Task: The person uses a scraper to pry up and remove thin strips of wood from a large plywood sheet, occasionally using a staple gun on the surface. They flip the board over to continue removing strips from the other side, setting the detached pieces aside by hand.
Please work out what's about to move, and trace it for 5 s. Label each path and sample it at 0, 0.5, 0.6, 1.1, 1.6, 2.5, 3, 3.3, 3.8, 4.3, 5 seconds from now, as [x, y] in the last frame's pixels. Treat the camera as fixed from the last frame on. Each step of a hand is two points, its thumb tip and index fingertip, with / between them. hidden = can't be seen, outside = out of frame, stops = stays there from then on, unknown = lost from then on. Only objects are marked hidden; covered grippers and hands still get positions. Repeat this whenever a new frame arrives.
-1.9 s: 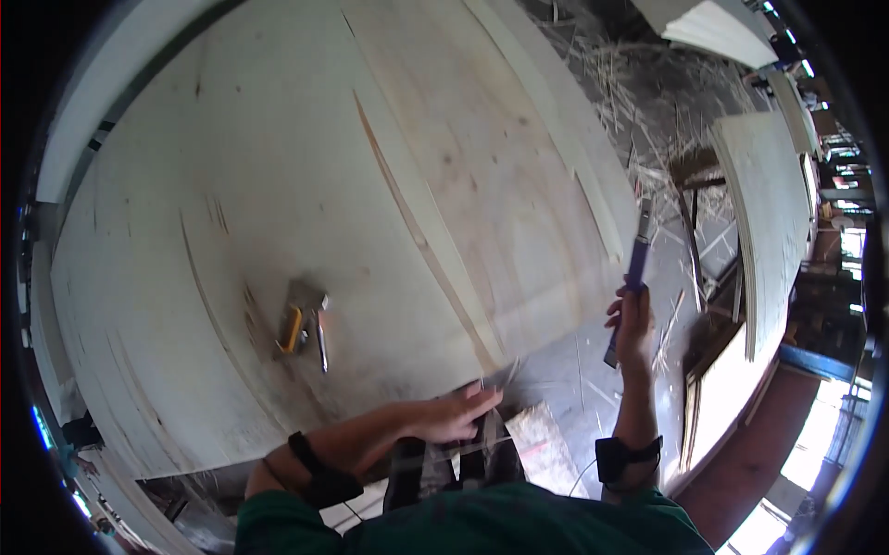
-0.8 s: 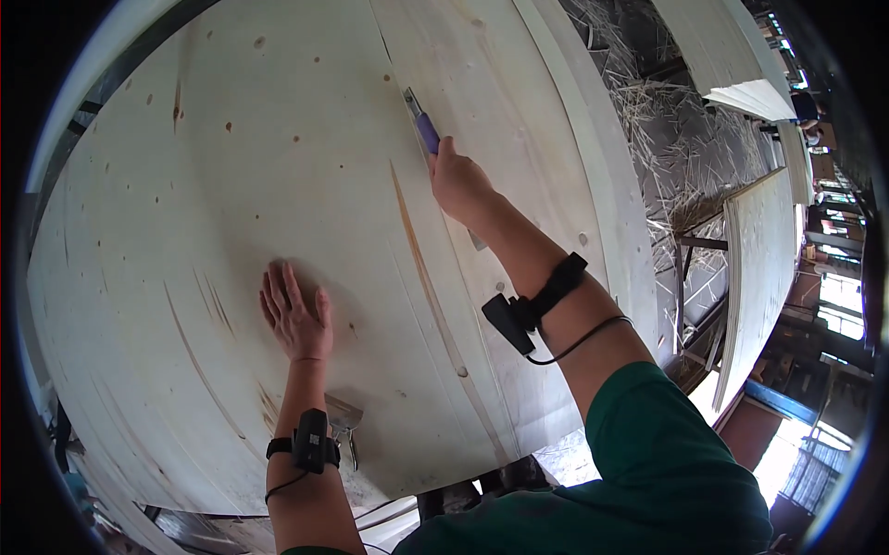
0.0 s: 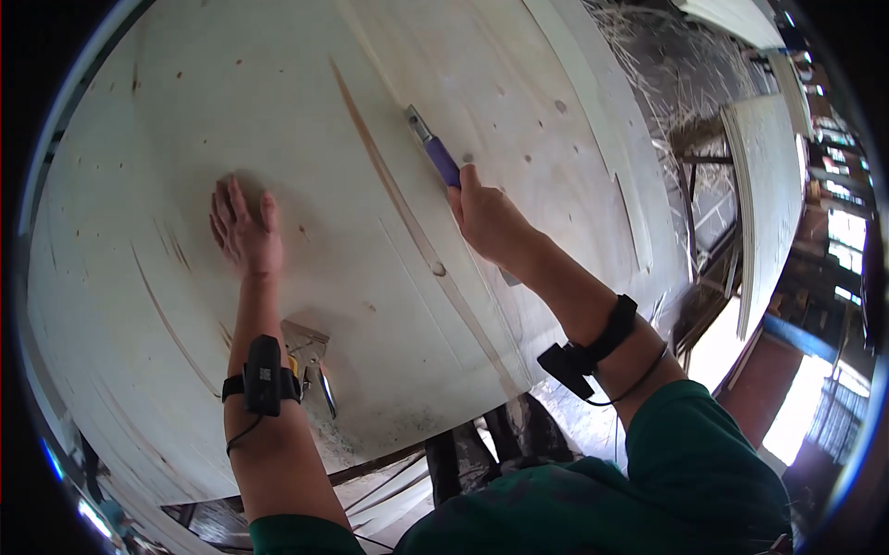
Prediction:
purple utility knife: [443, 162] [544, 307] [527, 227] [351, 74] [618, 377] [600, 346] [598, 335] [619, 346] [622, 378] [525, 231] [466, 186]
small red and cream veneer piece: hidden hidden hidden hidden hidden [568, 290] [557, 296] [612, 344] [601, 389] [516, 345] [536, 317]
thin wood sliver: hidden [468, 160] [468, 160] [302, 6] hidden hidden hidden hidden hidden hidden hidden
left hand: [269, 193]/[231, 176] [270, 233]/[236, 209] [261, 242]/[227, 217] [221, 210]/[194, 185] [309, 269]/[263, 251] [560, 313]/[558, 308] [555, 293]/[558, 290] [603, 337]/[609, 338] [610, 391]/[609, 382] [512, 326]/[511, 326] [518, 299]/[518, 304]
right hand: [454, 191]/[472, 186] [547, 322]/[555, 309] [528, 253]/[538, 236] [367, 97]/[386, 90] [616, 388]/[619, 386] [596, 350]/[594, 349] [592, 337]/[591, 336] [613, 350]/[613, 350] [619, 395]/[623, 386] [524, 242]/[504, 253] [450, 205]/[460, 211]

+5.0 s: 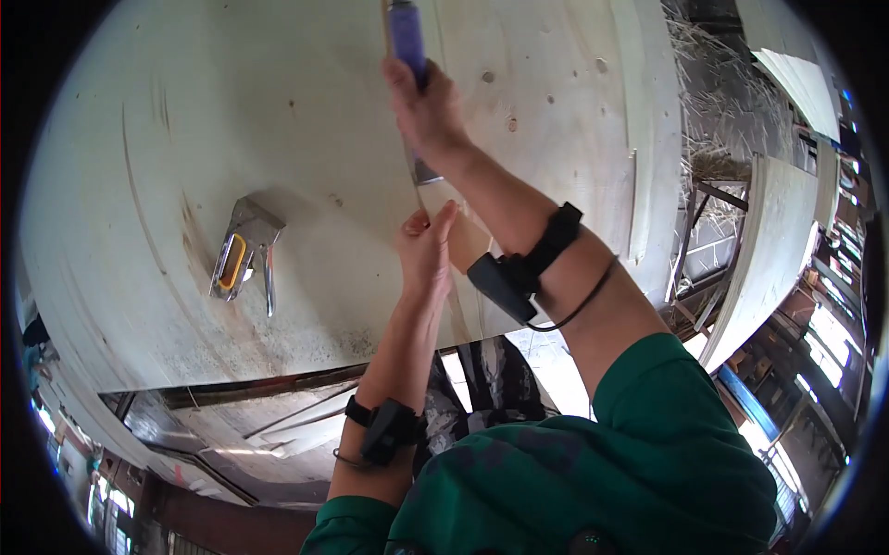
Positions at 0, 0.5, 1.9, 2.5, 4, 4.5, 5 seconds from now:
purple utility knife: [408, 53] [446, 66] [654, 225] [694, 221] [203, 392] [101, 401] [107, 352]
metal staple gun with yellow grip: [246, 251] [246, 251] [250, 238] [411, 240] [124, 349] stops
small red and cream veneer piece: [467, 239] [428, 254] hidden hidden hidden hidden [118, 361]
long pale veneer strip: [635, 118] [635, 118] [635, 118] [618, 95] [265, 161] [238, 228] [238, 228]
left hand: [446, 207]/[446, 214] [399, 234]/[403, 218] [263, 294]/[225, 284] [508, 268]/[482, 282] [110, 390]/[101, 389] [102, 410]/[105, 400] [106, 355]/[107, 350]
right hand: [380, 63]/[398, 83] [420, 81]/[425, 97] [622, 242]/[617, 240] [681, 234]/[688, 238] [199, 406]/[214, 401] [104, 416]/[110, 409] [112, 371]/[115, 361]

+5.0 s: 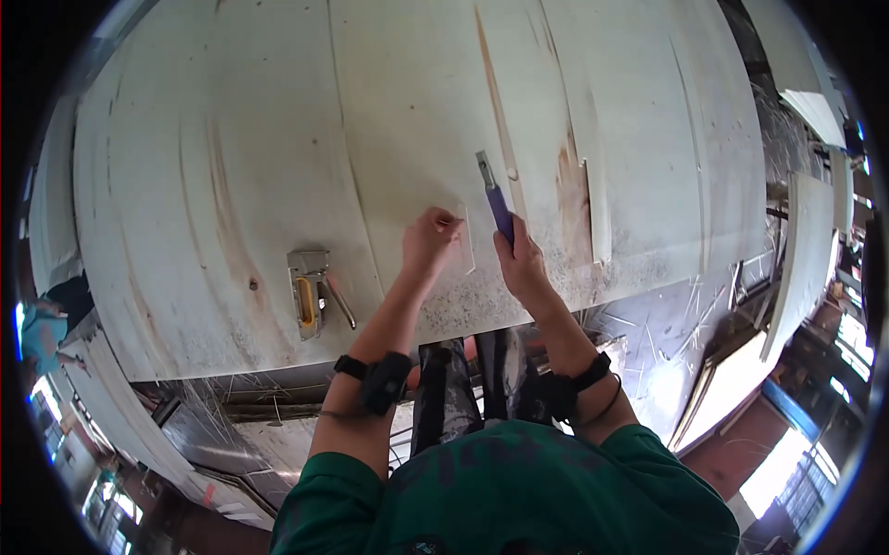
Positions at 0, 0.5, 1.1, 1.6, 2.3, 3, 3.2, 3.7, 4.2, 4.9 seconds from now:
purple utility knife: [499, 211] [483, 233] [464, 240] [470, 271] [483, 321] [520, 307] [575, 310] [624, 178] [583, 88] [553, 79]
small red and cream veneer piece: [460, 243] [459, 228] [454, 225] [456, 224] [462, 250] [477, 302] [483, 321] [517, 192] [513, 189] [445, 185]
left hand: [459, 224]/[453, 221] [456, 273]/[480, 256] [440, 285]/[460, 268] [431, 238]/[461, 221] [461, 272]/[485, 255] [469, 303]/[500, 288] [503, 354]/[519, 344] [571, 206]/[569, 216] [565, 175]/[566, 186] [481, 161]/[482, 168]
right hand: [499, 237]/[507, 226] [485, 261]/[498, 230] [462, 280]/[480, 245] [470, 302]/[486, 270] [483, 353]/[501, 325] [506, 324]/[518, 326] [554, 331]/[556, 331] [622, 179]/[613, 178] [580, 79]/[566, 94] [537, 80]/[543, 94]

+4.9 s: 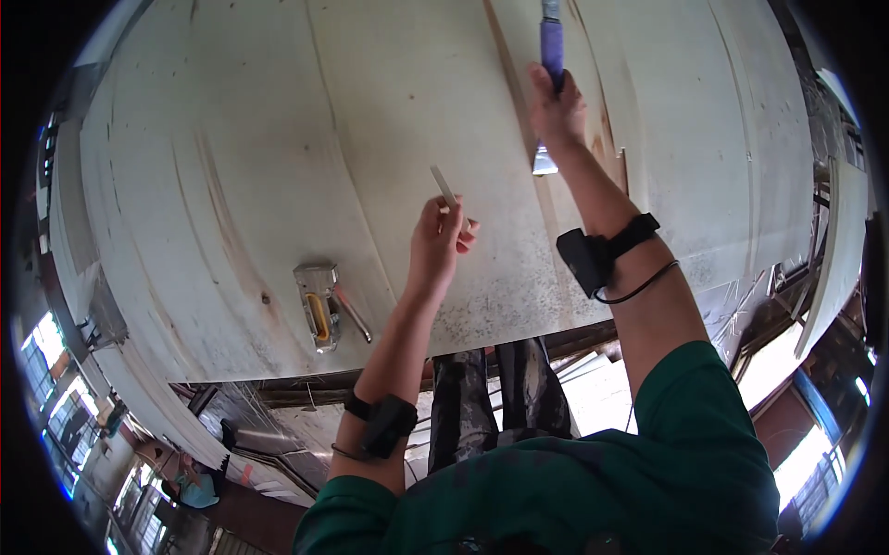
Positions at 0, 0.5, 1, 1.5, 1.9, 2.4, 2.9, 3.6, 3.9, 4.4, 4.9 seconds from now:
purple utility knife: [551, 62] [319, 249] [259, 195] [276, 227] [292, 238] [286, 269] [302, 287] [320, 323] [332, 347] [336, 356] [361, 405]
metal staple gun with yellow grip: [321, 305] [321, 305] [321, 305] [321, 305] [321, 305] [310, 299] [252, 268] [260, 279] stops
small red and cream veneer piece: [446, 190] [275, 148] [281, 132] stops
left hand: [452, 196]/[458, 202] [223, 203]/[215, 199] [252, 197]/[249, 179] [263, 216]/[266, 205] [269, 233]/[277, 223] [278, 303]/[281, 292] [264, 302]/[261, 286] [310, 319]/[315, 310] [315, 341]/[319, 333] [325, 360]/[326, 353] [334, 385]/[342, 388]
right hand: [527, 67]/[541, 83] [322, 275]/[333, 241] [262, 228]/[269, 202] [279, 259]/[287, 234] [294, 269]/[299, 244] [290, 299]/[294, 275] [308, 315]/[312, 296] [323, 343]/[329, 325] [333, 366]/[340, 348] [342, 376]/[344, 361] [362, 418]/[365, 405]

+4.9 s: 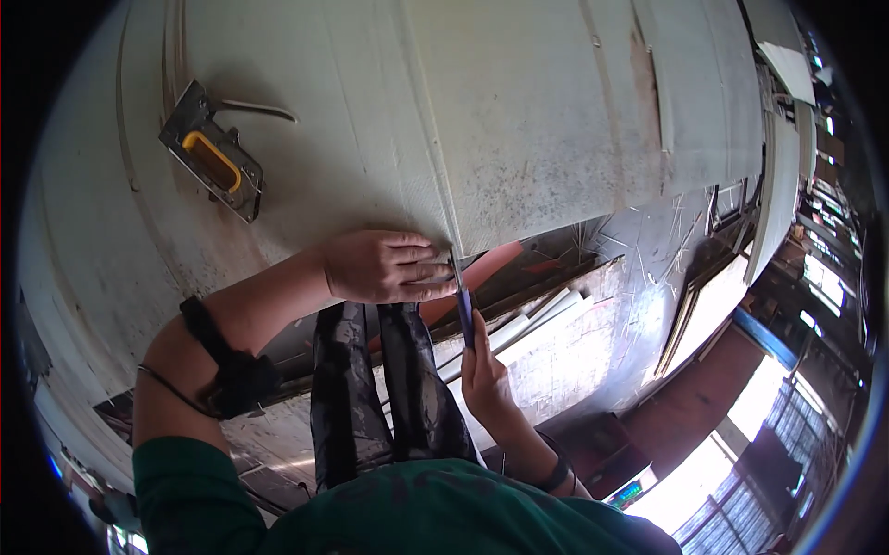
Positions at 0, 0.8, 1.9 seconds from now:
purple utility knife: [465, 315] [633, 134] [680, 106]
metal staple gun with yellow grip: [213, 153] [213, 153] [210, 90]
thin wood sliver: [442, 173] [524, 181] hidden
left hand: [416, 274]/[450, 267] [516, 136]/[523, 107] [264, 2]/outside
right hand: [467, 347]/[481, 310] [631, 160]/[610, 149] [691, 136]/[671, 126]

